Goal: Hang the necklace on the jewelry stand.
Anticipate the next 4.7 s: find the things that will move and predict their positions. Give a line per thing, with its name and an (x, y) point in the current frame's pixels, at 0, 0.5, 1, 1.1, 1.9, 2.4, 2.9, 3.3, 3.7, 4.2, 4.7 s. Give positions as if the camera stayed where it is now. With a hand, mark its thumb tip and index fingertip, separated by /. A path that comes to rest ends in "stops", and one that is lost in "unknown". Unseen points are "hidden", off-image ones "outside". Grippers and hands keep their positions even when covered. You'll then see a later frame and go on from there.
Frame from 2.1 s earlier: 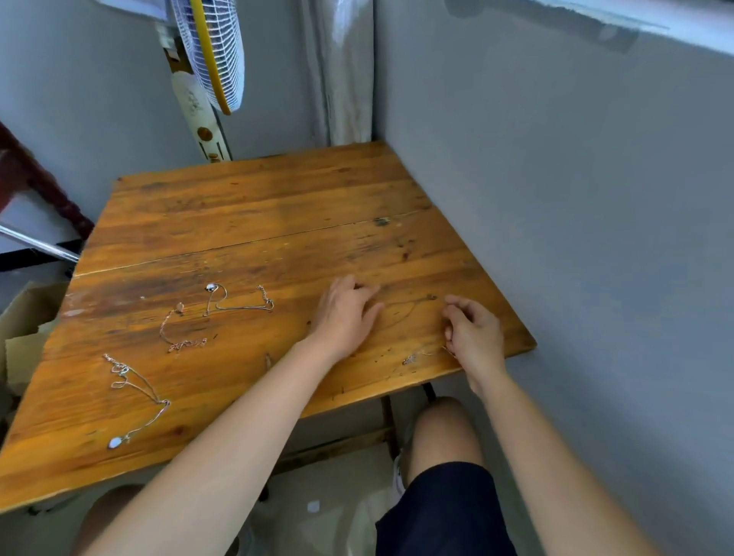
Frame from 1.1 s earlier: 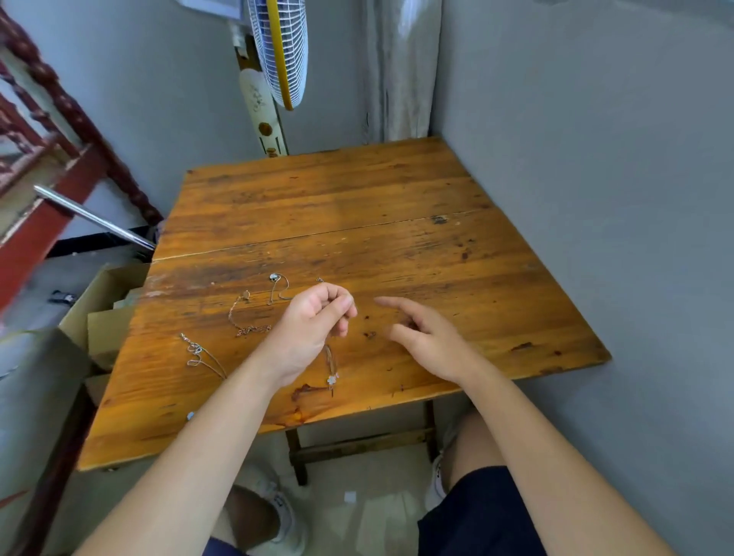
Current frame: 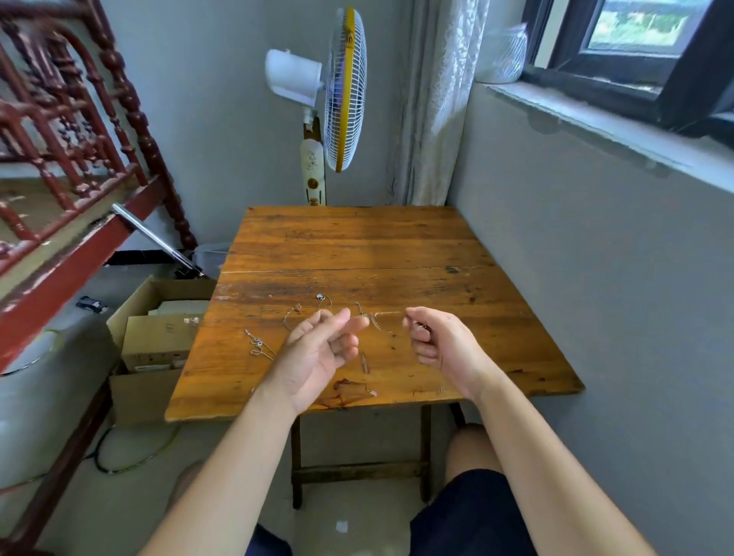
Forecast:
thin dark chain necklace: (378, 321) (334, 312) (306, 222) (264, 227) hidden hidden hidden hidden hidden hidden hidden
silver necklace with small crystal pendant: (373, 387) (357, 372) (246, 350) (213, 344) outside hidden hidden hidden hidden hidden hidden
left hand: (349, 316)/(337, 328) (310, 311)/(327, 322) (283, 202)/(291, 223) (255, 139)/(262, 178) unknown
right hand: (409, 309)/(404, 329) (361, 290)/(358, 302) (350, 222)/(326, 224) (340, 180)/(316, 183) outside unknown

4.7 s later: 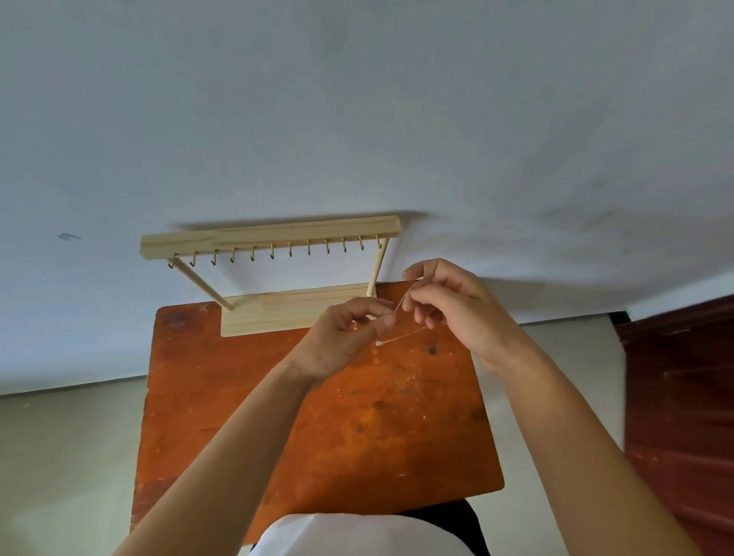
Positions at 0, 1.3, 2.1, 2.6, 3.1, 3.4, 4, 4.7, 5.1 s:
thin dark chain necklace: hidden (314, 338) (380, 337) (370, 312) (364, 293) (357, 291) (345, 266) hidden hidden
silver necklace with small crystal pendant: (397, 327) (376, 265) (376, 265) (376, 265) (376, 265) (376, 265) (376, 265) hidden hidden
left hand: (394, 317)/(402, 316) (319, 285)/(322, 292) (363, 338)/(367, 332) (341, 293)/(345, 301) (344, 226)/(342, 229) (344, 238)/(340, 232) (295, 265)/(277, 236) outside outside
right hand: (414, 291)/(401, 284) (408, 266)/(403, 254) (406, 308)/(395, 336) (398, 334)/(388, 346) (369, 339)/(361, 336) (365, 325)/(354, 328) (388, 316)/(385, 299) outside outside

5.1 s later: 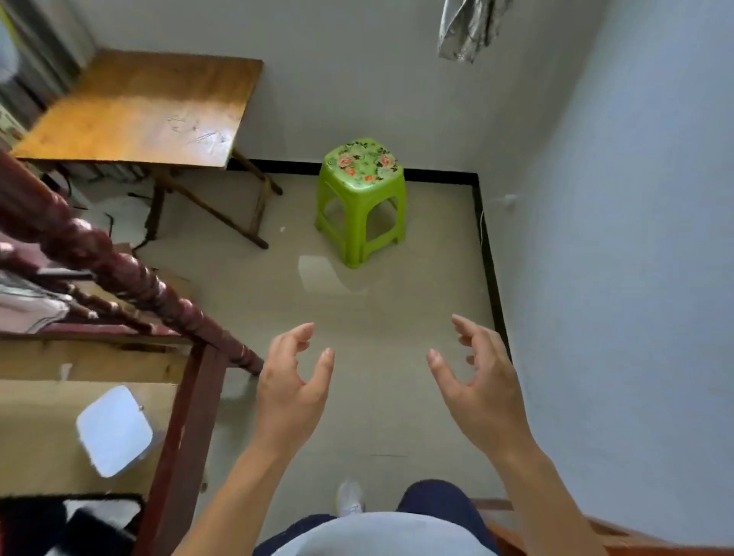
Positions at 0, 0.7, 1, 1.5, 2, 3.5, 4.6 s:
rose-gold necklace with red pendant: hidden (187, 130) (187, 130) (187, 130) (187, 130) (180, 135) (165, 97)
silver necklace with heart pendant: hidden (183, 119) (183, 119) (183, 119) (183, 119) (187, 121) (168, 90)
left hand: (327, 352)/(314, 327) (222, 117)/(213, 108) (175, 100)/(167, 94) (132, 35)/(126, 33) (158, 91)/(148, 100) (192, 126)/(196, 129) (151, 93)/(149, 90)
right hand: (432, 354)/(451, 318) (283, 103)/(287, 88) (224, 79)/(224, 67) (174, 25)/(174, 20) (176, 71)/(171, 73) (195, 103)/(193, 105) (175, 72)/(169, 74)

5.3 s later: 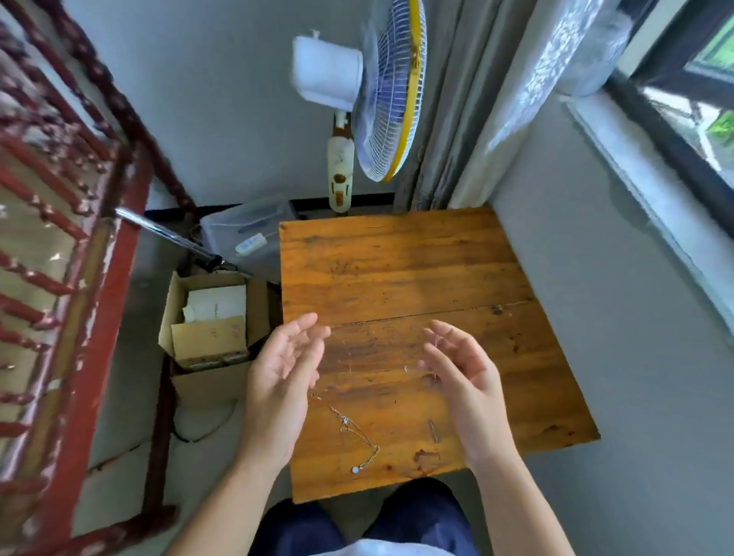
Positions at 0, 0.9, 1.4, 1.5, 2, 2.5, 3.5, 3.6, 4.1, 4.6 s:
rose-gold necklace with red pendant: (347, 358) outside hidden hidden hidden hidden hidden hidden hidden hidden
silver necklace with heart pendant: (420, 361) outside hidden hidden hidden hidden hidden hidden hidden hidden
right hand: (428, 347)/(427, 323) outside unknown

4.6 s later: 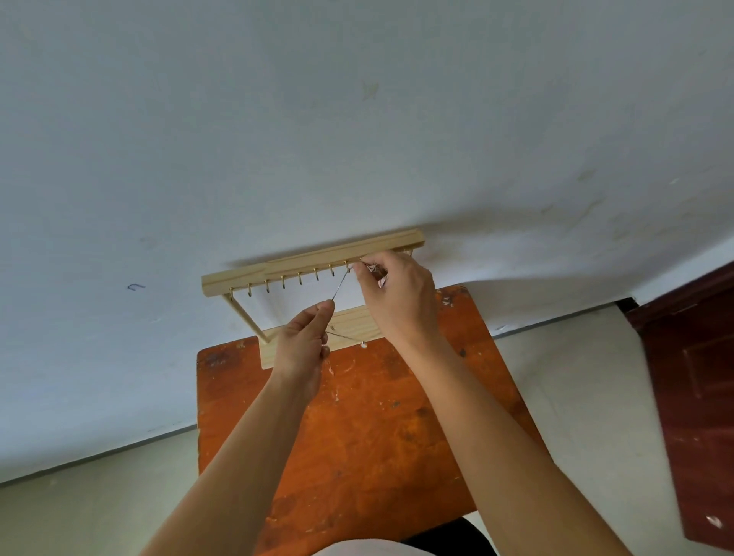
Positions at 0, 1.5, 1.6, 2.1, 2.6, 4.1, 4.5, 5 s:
rose-gold necklace with red pendant: (329, 373) (322, 335) (332, 338) (329, 330) (351, 323) (333, 315) (327, 317) (324, 302)
silver necklace with heart pendant: (346, 321) (348, 293) stops
left hand: (332, 304)/(334, 306) (303, 317)/(324, 315) (314, 326)/(332, 326) (309, 330)/(321, 330) (310, 301)/(346, 327) (320, 264)/(316, 266) (316, 261)/(312, 266) (261, 303)/(250, 281)
right hand: (361, 260)/(366, 258) (356, 308)/(337, 334) (374, 296)/(351, 321) (379, 300)/(367, 318) (365, 288)/(357, 317) (349, 358)/(339, 366) (341, 344)/(337, 345) (394, 318)/(393, 299)

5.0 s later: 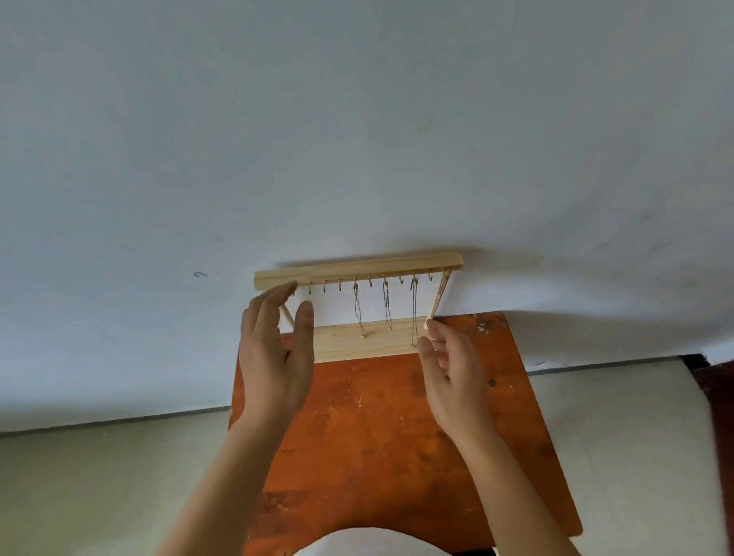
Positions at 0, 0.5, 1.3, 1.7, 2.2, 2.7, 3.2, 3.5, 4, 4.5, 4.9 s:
left hand: (302, 306)/(296, 284) (192, 507)/(182, 493) unknown
right hand: (423, 337)/(425, 318) (316, 416)/(323, 387) outside unknown

